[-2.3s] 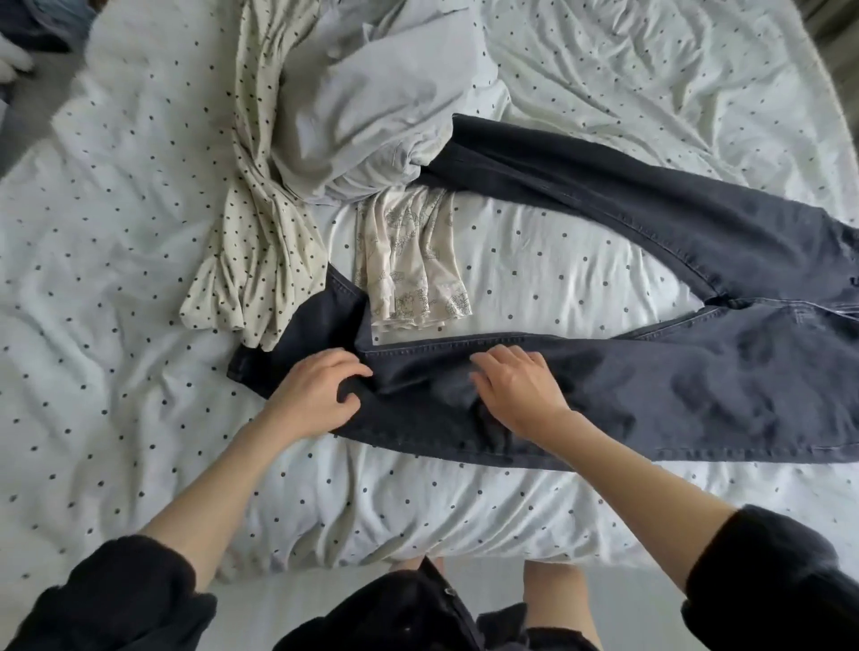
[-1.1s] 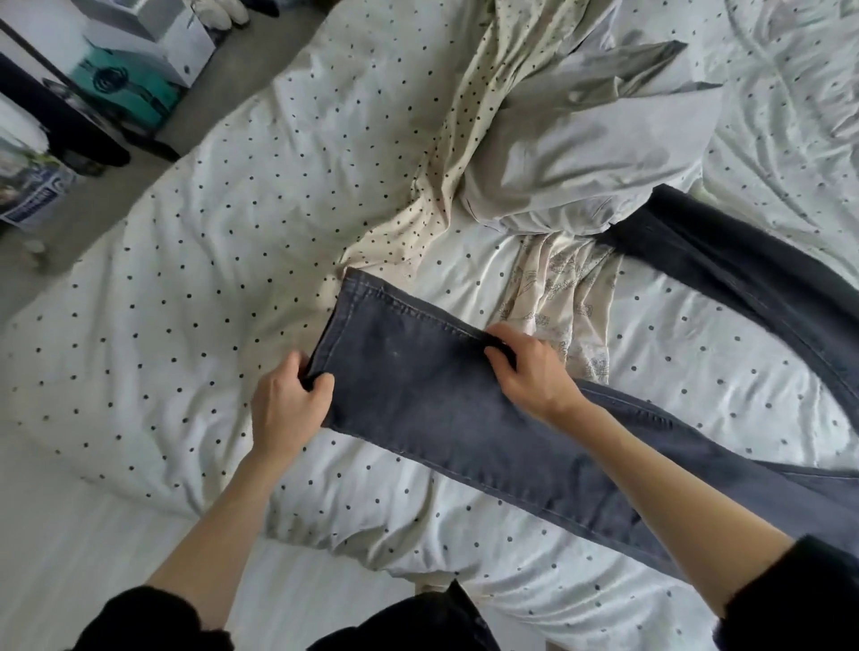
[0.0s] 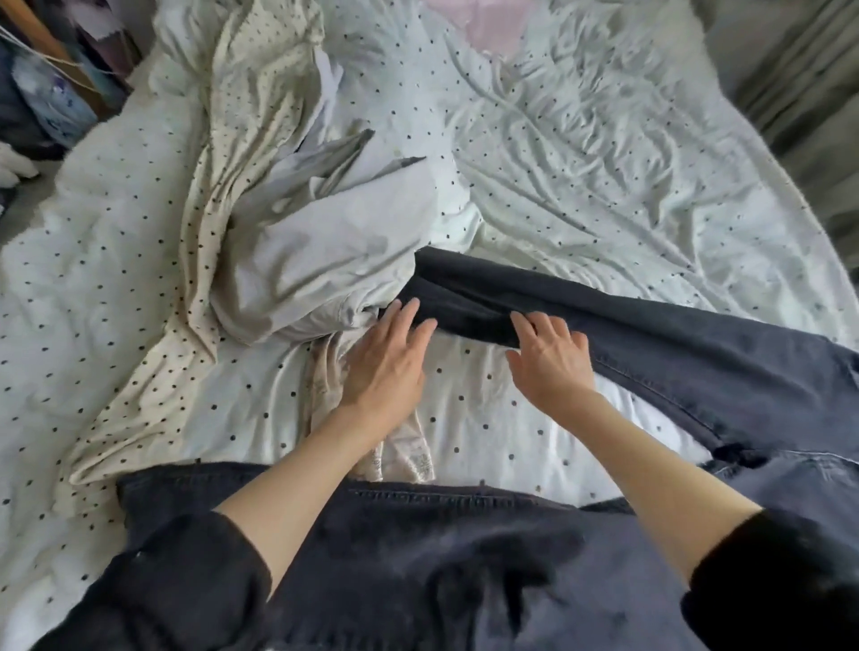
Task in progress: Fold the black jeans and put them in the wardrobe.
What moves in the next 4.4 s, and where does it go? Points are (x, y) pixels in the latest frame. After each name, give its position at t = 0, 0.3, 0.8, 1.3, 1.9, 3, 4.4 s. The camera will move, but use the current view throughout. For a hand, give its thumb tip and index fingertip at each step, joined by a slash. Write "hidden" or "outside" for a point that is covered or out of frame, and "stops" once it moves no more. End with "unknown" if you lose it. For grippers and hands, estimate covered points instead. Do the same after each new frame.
black jeans: (550, 537) (594, 521) (613, 522) (600, 522) (577, 528) (546, 414) (546, 485)
left hand: (409, 353)/(428, 307) (429, 333)/(456, 287) (453, 344)/(447, 325) (487, 432)/(467, 415) (390, 494)/(390, 470) (208, 526)/(215, 496) (278, 444)/(271, 401)
right hand: (507, 345)/(515, 306) (516, 323)/(510, 319) (573, 321)/(572, 332) (629, 357)/(618, 364) (575, 482)/(544, 462) (320, 497)/(321, 461) (336, 497)/(332, 441)

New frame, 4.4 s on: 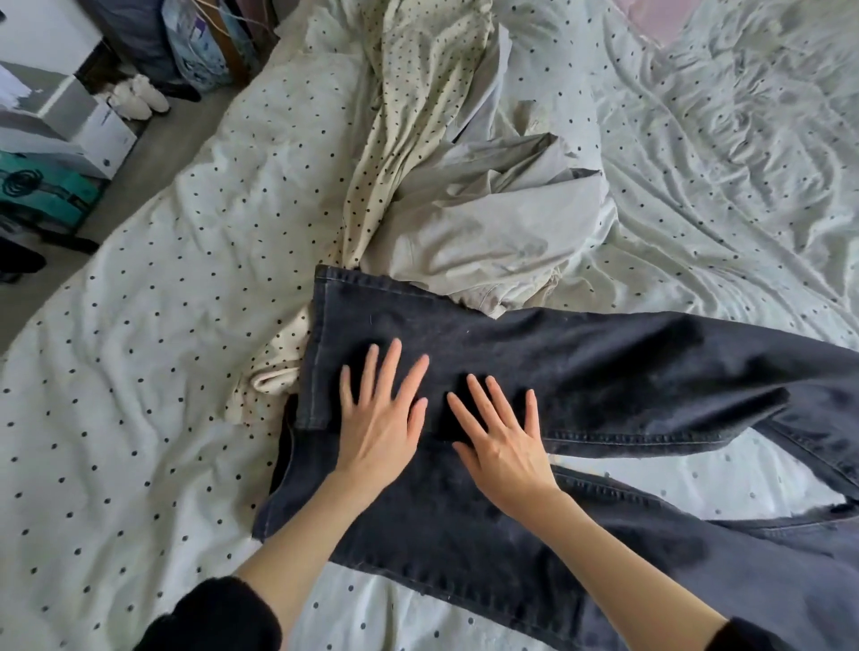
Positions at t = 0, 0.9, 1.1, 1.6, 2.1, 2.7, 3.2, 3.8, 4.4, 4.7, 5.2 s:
black jeans: (671, 416) (671, 416) (671, 416) (745, 556) (747, 566) (747, 566) outside (815, 474) (687, 446) (659, 433) (719, 436)
left hand: (418, 399)/(415, 358) (668, 510)/(724, 475) (678, 451)/(766, 417) (691, 444)/(685, 429) (748, 585)/(744, 530) outside/(767, 635) outside (857, 404)/(833, 399) (745, 370)/(736, 365) (710, 371)/(712, 353) (510, 396)/(490, 364)
right hand: (459, 458)/(460, 406) (792, 625)/(799, 571) (857, 537)/outside (856, 500)/(853, 494) outside/(854, 603) outside outside outside outside outside (742, 425)/(750, 381)

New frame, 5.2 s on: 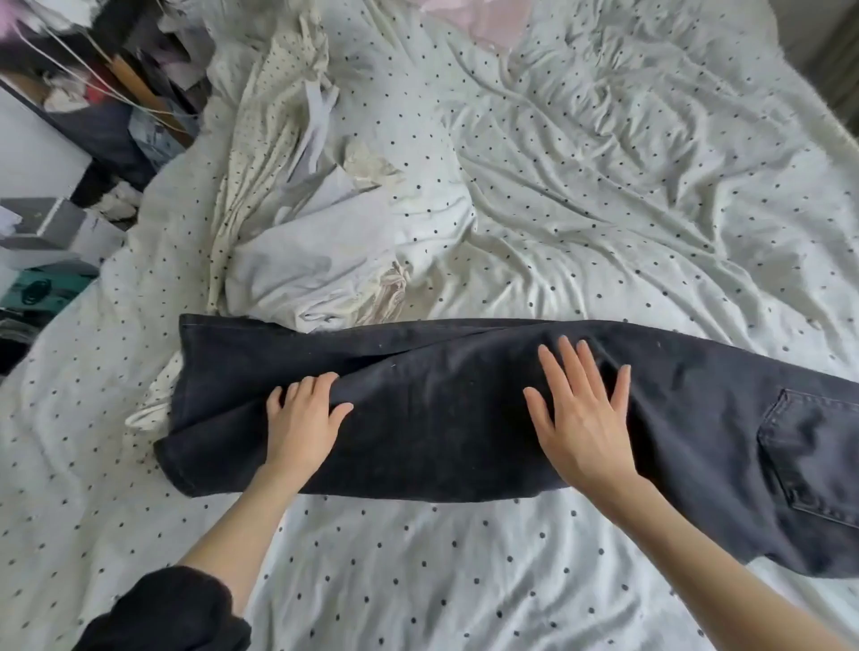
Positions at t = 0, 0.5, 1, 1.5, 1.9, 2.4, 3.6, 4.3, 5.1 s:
black jeans: (591, 403) (474, 386) (476, 389) (445, 418) (503, 402) (482, 406) (484, 404) (468, 410) (486, 423)
left hand: (345, 398)/(330, 373) (243, 342)/(237, 339) (225, 352)/(215, 350) (121, 385)/(119, 394) (176, 380)/(173, 360) (188, 383)/(179, 388) (191, 379)/(190, 360) (142, 376)/(147, 388) (136, 412)/(146, 375)
right hand: (528, 387)/(543, 344) (328, 348)/(336, 327) (339, 339)/(353, 328) (320, 374)/(333, 368) (310, 389)/(319, 343) (281, 404)/(281, 359) (313, 422)/(317, 376) (302, 436)/(313, 386) (235, 331)/(241, 335)

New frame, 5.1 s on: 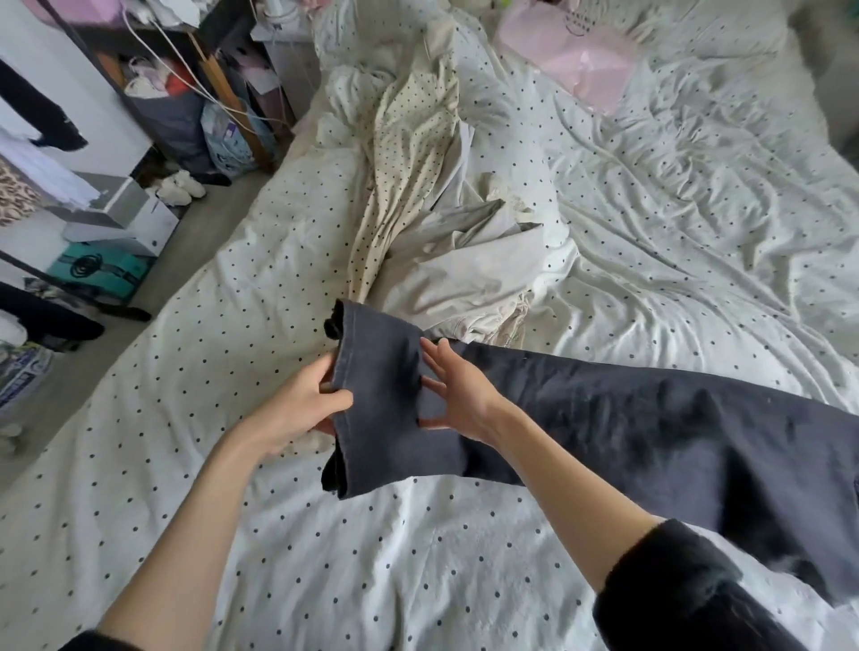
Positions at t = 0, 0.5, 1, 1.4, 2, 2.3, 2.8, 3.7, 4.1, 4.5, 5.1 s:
black jeans: (651, 440) (578, 420) (591, 428) (653, 439) (646, 434) (683, 438) (782, 466) (740, 458) (852, 474) outside outside
left hand: (351, 397)/(368, 365) (343, 398)/(341, 348) (359, 415)/(362, 353) (500, 431)/(498, 378) (426, 406)/(418, 387) (473, 406)/(469, 372) (631, 433)/(607, 373) (532, 408)/(508, 393) (653, 413)/(637, 387) (754, 438)/(761, 417) (716, 438)/(708, 419)
right hand: (438, 336)/(420, 339) (403, 336)/(400, 361) (421, 384)/(403, 390) (546, 384)/(532, 385) (495, 387)/(488, 376) (527, 371)/(511, 367) (677, 398)/(662, 383) (614, 443)/(592, 417) (687, 408)/(659, 409) (846, 434)/(820, 420) (753, 458)/(764, 419)

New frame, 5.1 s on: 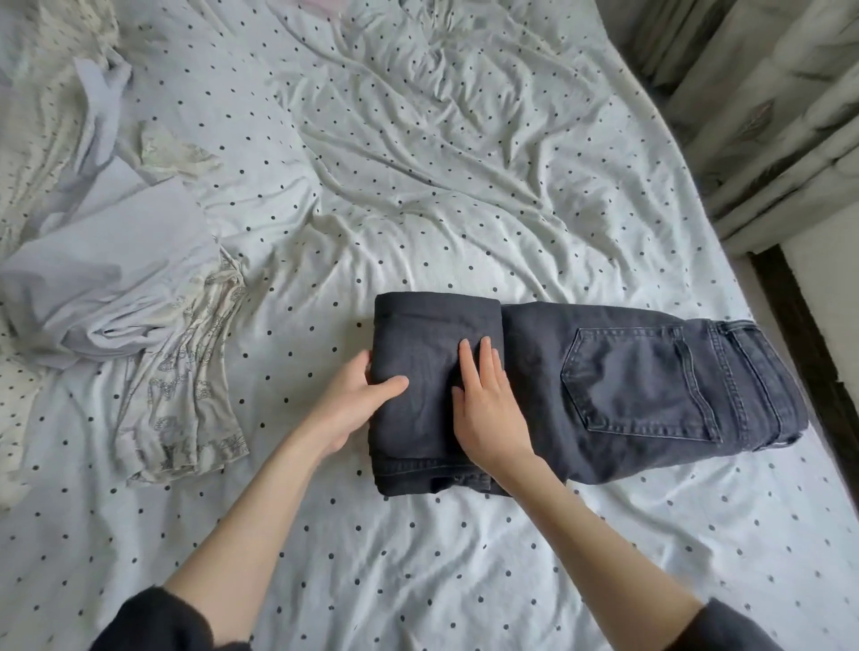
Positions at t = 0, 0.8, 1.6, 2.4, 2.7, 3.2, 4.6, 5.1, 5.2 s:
black jeans: (564, 392) (544, 403) (587, 405) (638, 394) (606, 391) (628, 398) hidden hidden hidden
left hand: (405, 375)/(399, 357) (502, 387)/(492, 341) (536, 360)/(531, 335) (641, 402)/(639, 345) (608, 400)/(601, 358) (594, 379)/(603, 339) unknown
right hand: (453, 383)/(466, 337) (550, 342)/(520, 340) (599, 356)/(564, 354) (689, 374)/(720, 348) (648, 374)/(676, 356) (669, 392)/(669, 391) unknown

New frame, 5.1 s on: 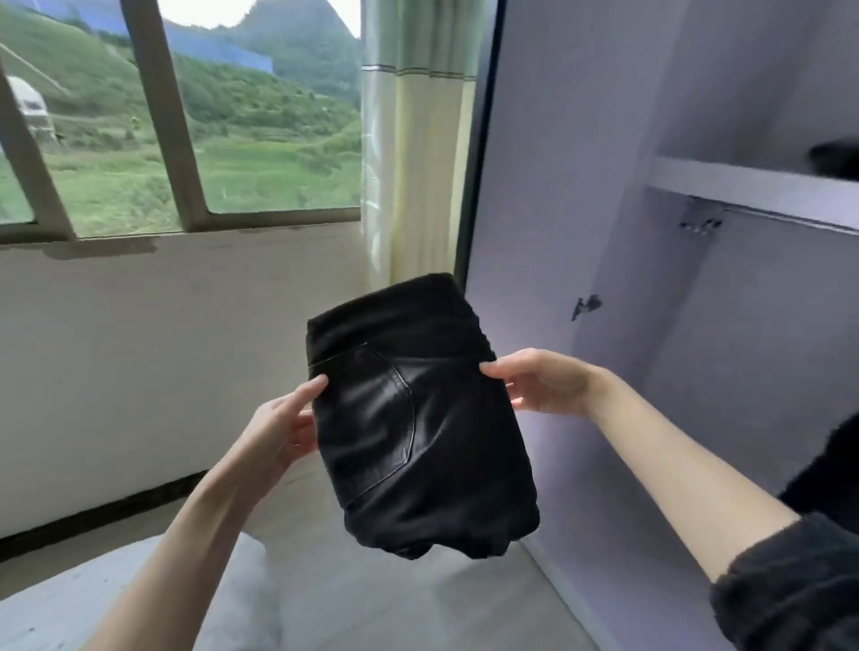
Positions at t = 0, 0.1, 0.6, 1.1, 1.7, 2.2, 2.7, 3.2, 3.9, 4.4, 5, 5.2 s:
black jeans: (419, 419) (510, 404) (827, 245) outside (783, 141) (789, 143) (766, 140) (759, 136) (754, 137) (764, 139) (797, 136) (794, 138)
folded grey patterned garment: hidden hidden hidden hidden hidden outside outside (854, 145) outside outside outside outside
left hand: (329, 381)/(351, 404) (419, 362)/(434, 388) (716, 199)/(713, 225) (799, 57)/(785, 86) (748, 111)/(734, 125) (831, 123)/(835, 123) (760, 123)/(775, 124) (792, 158)/(815, 136) (793, 151)/(812, 132) (805, 150)/(818, 134) (791, 154)/(806, 116) (791, 161)/(806, 127)
right hand: (479, 372)/(461, 386) (575, 359)/(551, 372) outside outside (842, 113)/(848, 125) outside outside (841, 146)/(832, 146) (836, 165)/(839, 148) outside (847, 169)/(853, 143) (849, 178)/(849, 148)

